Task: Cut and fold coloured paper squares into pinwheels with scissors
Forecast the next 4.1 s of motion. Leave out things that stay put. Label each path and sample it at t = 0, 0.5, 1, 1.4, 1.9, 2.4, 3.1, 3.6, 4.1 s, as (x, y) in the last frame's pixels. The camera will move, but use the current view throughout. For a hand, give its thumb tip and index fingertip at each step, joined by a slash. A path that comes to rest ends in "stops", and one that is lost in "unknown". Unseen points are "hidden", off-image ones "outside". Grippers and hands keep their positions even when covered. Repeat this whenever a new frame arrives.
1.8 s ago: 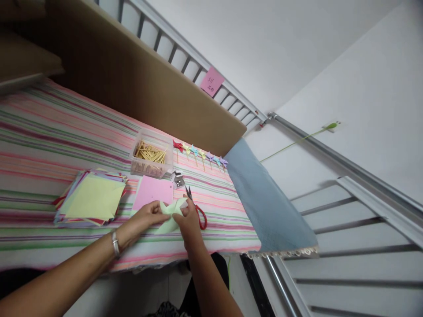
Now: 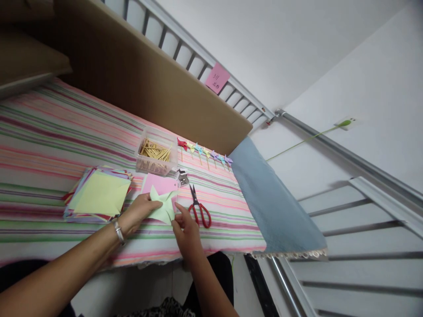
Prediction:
light green paper pinwheel: (163, 205) (163, 206) (164, 208) (166, 212) (166, 213) (166, 212) (168, 211) (169, 211) (157, 192)
left hand: (165, 203)/(167, 201) (165, 204)/(166, 202) (168, 210)/(173, 206) (170, 212)/(173, 211) (170, 213)/(168, 214) (171, 213)/(167, 216) (169, 211)/(172, 210) (172, 213)/(175, 212) (160, 193)/(160, 193)
right hand: (176, 222)/(176, 204) (176, 223)/(170, 219) (175, 218)/(172, 218) (174, 215)/(171, 215) (174, 215)/(171, 215) (175, 214)/(172, 214) (182, 210)/(183, 205) (173, 213)/(176, 218) (181, 195)/(177, 194)

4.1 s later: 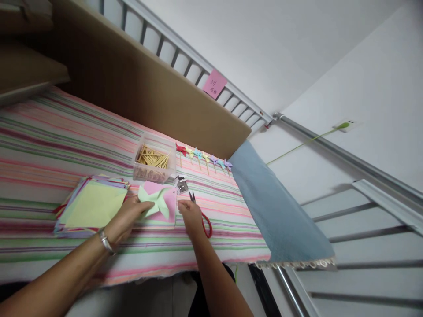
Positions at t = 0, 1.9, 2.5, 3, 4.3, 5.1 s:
light green paper pinwheel: (155, 203) hidden (148, 194) (148, 195) (154, 201) (155, 205)
small metal pin: (174, 193) hidden hidden hidden (159, 204) (159, 206)
right hand: (179, 204)/(176, 203) (163, 211)/(159, 211) (167, 205)/(162, 206) (168, 207)/(162, 205) (163, 205)/(160, 207) (162, 210)/(158, 208)

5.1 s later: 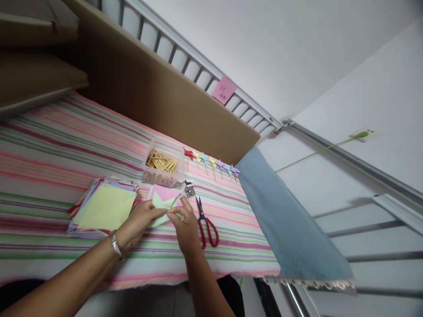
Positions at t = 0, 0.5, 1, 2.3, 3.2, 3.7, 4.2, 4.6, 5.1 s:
right hand: (170, 215)/(167, 213) (171, 215)/(168, 212) (170, 216)/(168, 214) (174, 212)/(174, 213) (174, 212)/(174, 214) (174, 213)/(173, 214) (173, 212)/(172, 213) (174, 212)/(173, 214) (175, 211)/(176, 212)

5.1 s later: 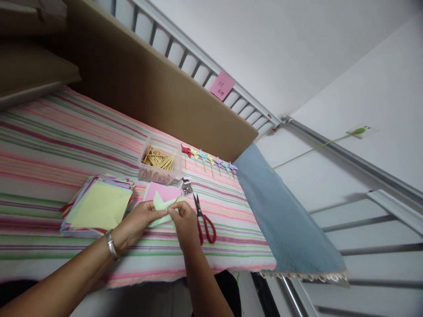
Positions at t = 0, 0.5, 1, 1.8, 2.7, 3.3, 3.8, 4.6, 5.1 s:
left hand: (170, 210)/(173, 206) (169, 211)/(174, 203) (169, 209)/(174, 204) (165, 207)/(168, 202) (167, 209)/(162, 213) (167, 209)/(168, 208) (166, 208)/(170, 201) (167, 212)/(166, 209) (165, 209)/(167, 201)
right hand: (171, 209)/(172, 209) (172, 210)/(176, 207) (171, 210)/(169, 209) (167, 211)/(166, 211) (170, 210)/(170, 213) (170, 210)/(171, 214) (169, 210)/(170, 207) (171, 211)/(171, 215) (164, 218)/(168, 206)

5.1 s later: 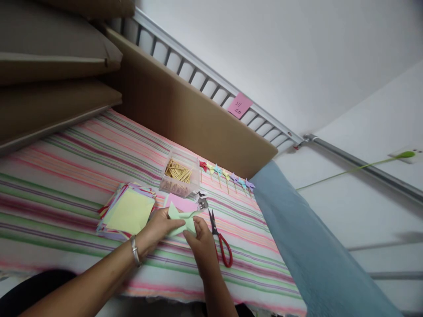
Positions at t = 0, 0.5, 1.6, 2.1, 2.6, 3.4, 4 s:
light green paper pinwheel: (182, 221) (162, 188) (179, 213) (187, 230) (184, 230) (186, 227) (184, 225)
thin wooden stick: hidden hidden hidden (207, 218) (202, 226) (195, 221) (190, 218)
left hand: (186, 222)/(187, 214) (166, 189)/(163, 193) (182, 211)/(179, 212) (190, 232)/(184, 232) (187, 232)/(186, 233) (179, 220)/(186, 223) (180, 217)/(183, 219)
right hand: (185, 231)/(188, 219) (194, 230)/(194, 222) (179, 168)/(177, 168) (217, 196)/(214, 188) (198, 214)/(198, 212) (189, 218)/(191, 217) (187, 217)/(189, 218)

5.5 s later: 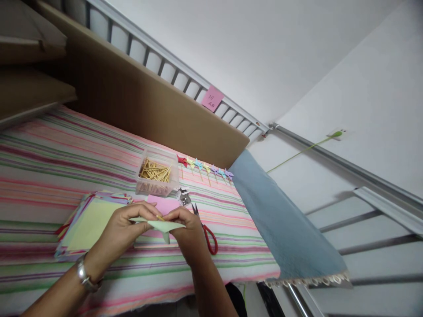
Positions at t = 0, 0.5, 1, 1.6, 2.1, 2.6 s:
light green paper pinwheel: (161, 225) (160, 225) (150, 205) (151, 204) (155, 210) (181, 196)
thin wooden stick: (164, 219) (164, 219) (172, 217) (171, 226) (170, 232) (188, 217)
left hand: (156, 220)/(156, 224) (156, 221)/(155, 224) (149, 206)/(143, 205) (152, 204)/(151, 196) (156, 209)/(154, 197) (159, 206)/(156, 198)
right hand: (163, 226)/(164, 221) (165, 226)/(163, 221) (185, 221)/(178, 217) (177, 234)/(173, 233) (175, 242)/(172, 238) (189, 226)/(190, 229)

